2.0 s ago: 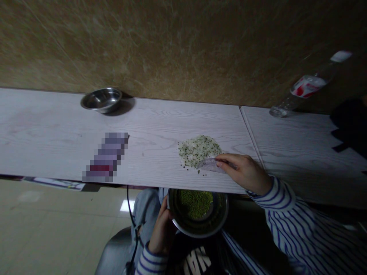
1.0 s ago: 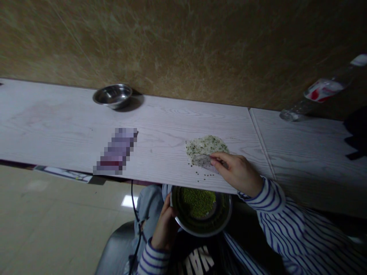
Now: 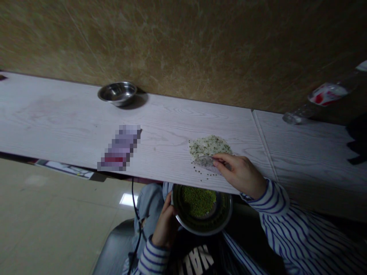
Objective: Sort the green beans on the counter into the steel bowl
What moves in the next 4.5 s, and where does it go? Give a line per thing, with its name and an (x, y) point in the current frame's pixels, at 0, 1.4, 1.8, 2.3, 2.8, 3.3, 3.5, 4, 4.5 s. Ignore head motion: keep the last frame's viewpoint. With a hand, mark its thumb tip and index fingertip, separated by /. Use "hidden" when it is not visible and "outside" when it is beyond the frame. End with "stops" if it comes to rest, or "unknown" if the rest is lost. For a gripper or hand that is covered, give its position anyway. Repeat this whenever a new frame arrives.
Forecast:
clear plastic protractor: (209, 163) (213, 161) (213, 164) (211, 163) (210, 161) (209, 159) (207, 162) (185, 158) (180, 159)
right hand: (216, 161)/(209, 158) (220, 160)/(213, 157) (220, 162)/(214, 160) (218, 161)/(213, 158) (215, 159)/(210, 155) (214, 157)/(209, 154) (214, 159)/(207, 156) (191, 153)/(184, 153) (184, 154)/(179, 154)

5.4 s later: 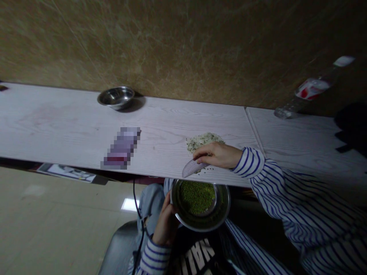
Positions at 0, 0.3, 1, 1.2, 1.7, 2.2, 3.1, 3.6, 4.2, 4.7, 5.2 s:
clear plastic protractor: (194, 167) (224, 154) (226, 160) (229, 162) (228, 164) (226, 164) (225, 164) (226, 160) (227, 160) (223, 161) (224, 165)
right hand: (199, 160)/(192, 163) (228, 151)/(222, 149) (231, 157)/(225, 156) (233, 159)/(228, 158) (233, 162)/(228, 161) (231, 162)/(226, 160) (230, 162)/(225, 161) (229, 156)/(224, 154) (230, 159)/(226, 157) (226, 159)/(221, 157) (227, 163)/(223, 161)

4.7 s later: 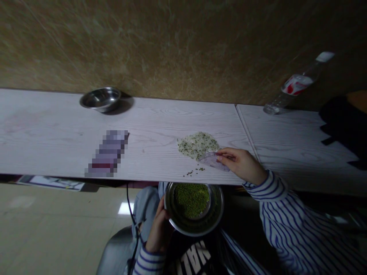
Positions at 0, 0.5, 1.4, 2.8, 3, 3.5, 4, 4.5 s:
clear plastic protractor: (214, 160) (216, 164) (192, 178) (233, 158) (230, 146) (235, 145) (212, 144) (208, 146)
left hand: (172, 210)/(171, 193) (172, 210)/(172, 193) (167, 211)/(166, 192) (169, 210)/(167, 189) (166, 209)/(167, 188) (172, 201)/(170, 183) (174, 205)/(171, 186) (176, 206)/(173, 186)
right hand: (218, 157)/(213, 156) (219, 162)/(215, 160) (196, 178)/(190, 175) (232, 155)/(234, 150) (227, 144)/(232, 138) (234, 146)/(237, 140) (210, 142)/(208, 135) (209, 145)/(204, 135)

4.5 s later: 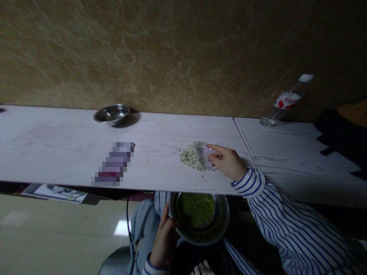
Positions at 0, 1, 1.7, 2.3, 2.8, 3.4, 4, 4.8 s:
clear plastic protractor: (208, 157) (203, 149) (205, 164) (192, 135) (191, 145) (195, 159) (210, 168) (223, 178)
left hand: (178, 218)/(175, 197) (180, 219)/(176, 199) (181, 218)/(177, 197) (178, 220)/(174, 198) (177, 219)/(174, 198) (179, 222)/(177, 200) (183, 225)/(179, 202) (184, 225)/(181, 203)
right hand: (209, 156)/(204, 146) (209, 147)/(201, 144) (210, 159)/(202, 157) (193, 132)/(188, 131) (193, 142)/(186, 142) (199, 157)/(191, 154) (216, 164)/(207, 160) (230, 173)/(222, 171)

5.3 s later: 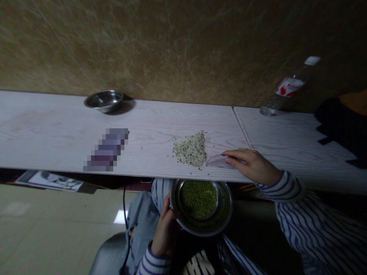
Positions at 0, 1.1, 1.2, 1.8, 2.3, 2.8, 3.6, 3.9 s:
clear plastic protractor: (221, 161) (209, 154) (207, 151) (212, 163) (200, 165) (203, 158) (206, 154) (212, 154)
right hand: (228, 158)/(219, 156) (213, 150)/(205, 147) (212, 147)/(203, 145) (218, 158)/(209, 157) (206, 160)/(197, 159) (208, 154)/(200, 152) (213, 150)/(205, 148) (219, 151)/(210, 149)

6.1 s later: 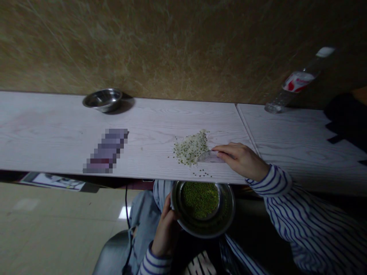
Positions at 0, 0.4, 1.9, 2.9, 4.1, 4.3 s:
clear plastic protractor: (212, 157) (207, 160) (205, 163) (211, 164) (207, 165) (206, 165)
right hand: (219, 153)/(210, 151) (215, 156)/(205, 155) (210, 158)/(200, 156) (217, 158)/(207, 158) (213, 160)/(203, 159) (213, 160)/(203, 159)

